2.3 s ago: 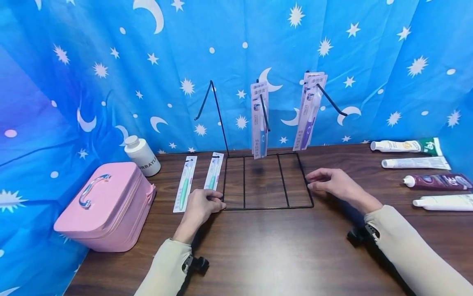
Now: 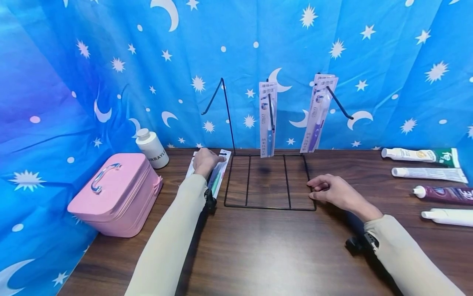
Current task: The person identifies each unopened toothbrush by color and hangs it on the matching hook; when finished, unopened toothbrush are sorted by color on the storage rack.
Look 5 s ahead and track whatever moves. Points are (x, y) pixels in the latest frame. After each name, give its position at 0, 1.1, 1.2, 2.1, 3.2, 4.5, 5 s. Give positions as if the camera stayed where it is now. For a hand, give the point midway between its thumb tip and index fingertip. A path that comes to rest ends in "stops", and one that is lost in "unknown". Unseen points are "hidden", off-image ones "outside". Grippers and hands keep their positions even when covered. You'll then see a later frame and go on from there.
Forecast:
green toothbrush in white packaging: (218, 175) (219, 171) (220, 170) (200, 156) (211, 143) (220, 120) (223, 116)
left hand: (225, 161) (225, 147) (226, 148) (196, 132) (209, 120) (217, 104) (203, 144)

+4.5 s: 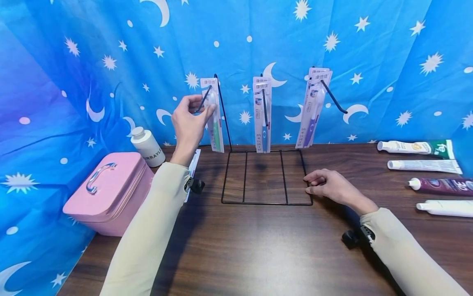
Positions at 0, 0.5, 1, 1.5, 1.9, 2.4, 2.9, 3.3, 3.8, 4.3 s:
green toothbrush in white packaging: (192, 173) (192, 173) (185, 175) (186, 173) (180, 169) hidden (184, 151) (183, 151) (187, 147) (190, 148)
left hand: (211, 101) (199, 142) (195, 158) (195, 156) (194, 149) (187, 139) (187, 133) (192, 131) (194, 128) (198, 127)

